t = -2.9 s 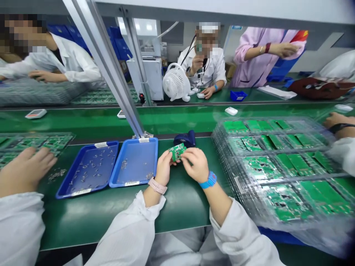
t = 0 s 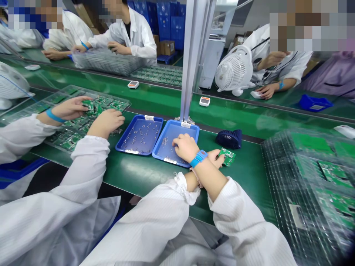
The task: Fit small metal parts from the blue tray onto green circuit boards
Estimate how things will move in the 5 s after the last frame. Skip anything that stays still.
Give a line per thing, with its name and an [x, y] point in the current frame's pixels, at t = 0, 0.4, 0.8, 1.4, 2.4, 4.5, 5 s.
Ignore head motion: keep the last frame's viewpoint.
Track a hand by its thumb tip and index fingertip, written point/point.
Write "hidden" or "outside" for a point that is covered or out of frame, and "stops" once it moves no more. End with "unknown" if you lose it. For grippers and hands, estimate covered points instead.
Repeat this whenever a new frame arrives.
green circuit board: [226, 157] [226, 156] [224, 156] [221, 155] [220, 147] hidden hidden
small metal part: hidden hidden hidden [214, 151] [230, 153] hidden hidden
right hand: [176, 147]/[173, 148] [172, 151]/[172, 149] [174, 149]/[171, 151] [215, 150]/[211, 151] [233, 154]/[230, 153] [161, 138]/[157, 139] [142, 139]/[142, 142]

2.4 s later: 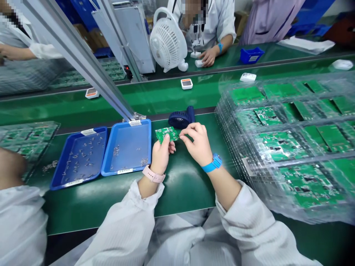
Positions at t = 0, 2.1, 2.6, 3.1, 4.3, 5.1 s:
small metal part: hidden hidden hidden [172, 131] [181, 134] [181, 132]
right hand: [182, 136]/[179, 136] [94, 154]/[92, 157] [77, 165]/[82, 166] [172, 135]/[172, 132] [181, 134]/[183, 132] [182, 133]/[181, 131]

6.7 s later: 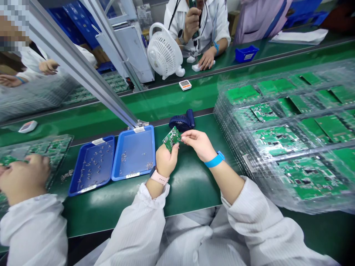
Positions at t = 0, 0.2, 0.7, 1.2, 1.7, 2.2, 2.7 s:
green circuit board: [172, 138] [173, 139] [174, 140] [173, 140] [172, 139] [248, 251] [271, 107]
left hand: [177, 144]/[178, 145] [177, 144]/[179, 145] [177, 146]/[180, 147] [176, 146]/[180, 147] [175, 147]/[180, 146] [188, 151]/[188, 143] [186, 149]/[188, 145]
right hand: [180, 138]/[182, 136] [180, 139]/[182, 137] [181, 141]/[183, 138] [182, 140]/[181, 138] [181, 140]/[180, 137] [276, 242]/[271, 242] [274, 91]/[276, 91]

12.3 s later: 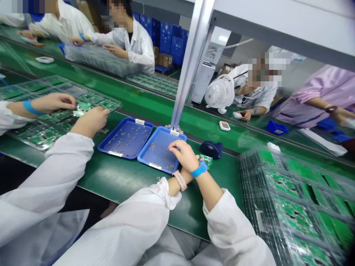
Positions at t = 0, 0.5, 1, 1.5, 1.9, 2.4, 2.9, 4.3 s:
small metal part: [169, 149] [212, 154] [208, 153] [208, 155] [209, 154] [211, 154] hidden [208, 155]
right hand: [170, 147]/[168, 150] [214, 156]/[212, 156] [210, 155]/[208, 155] [210, 155]/[208, 156] [211, 154]/[209, 156] [213, 154]/[210, 155] [214, 154]/[211, 154] [210, 156]/[207, 158]

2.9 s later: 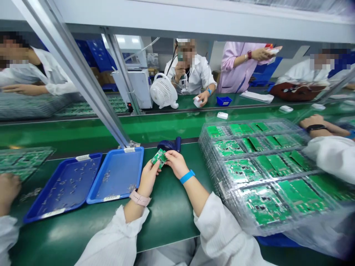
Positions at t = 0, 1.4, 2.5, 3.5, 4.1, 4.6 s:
small metal part: hidden [166, 156] [167, 157] [166, 154] [159, 161] [166, 156]
left hand: [160, 160]/[160, 160] [156, 161]/[158, 168] [161, 164]/[164, 165] [157, 162]/[159, 167] [153, 161]/[155, 166] [157, 163]/[159, 171]
right hand: [165, 154]/[166, 155] [167, 156]/[167, 159] [168, 157]/[168, 159] [168, 153]/[167, 156] [160, 161]/[160, 166] [167, 155]/[168, 159]

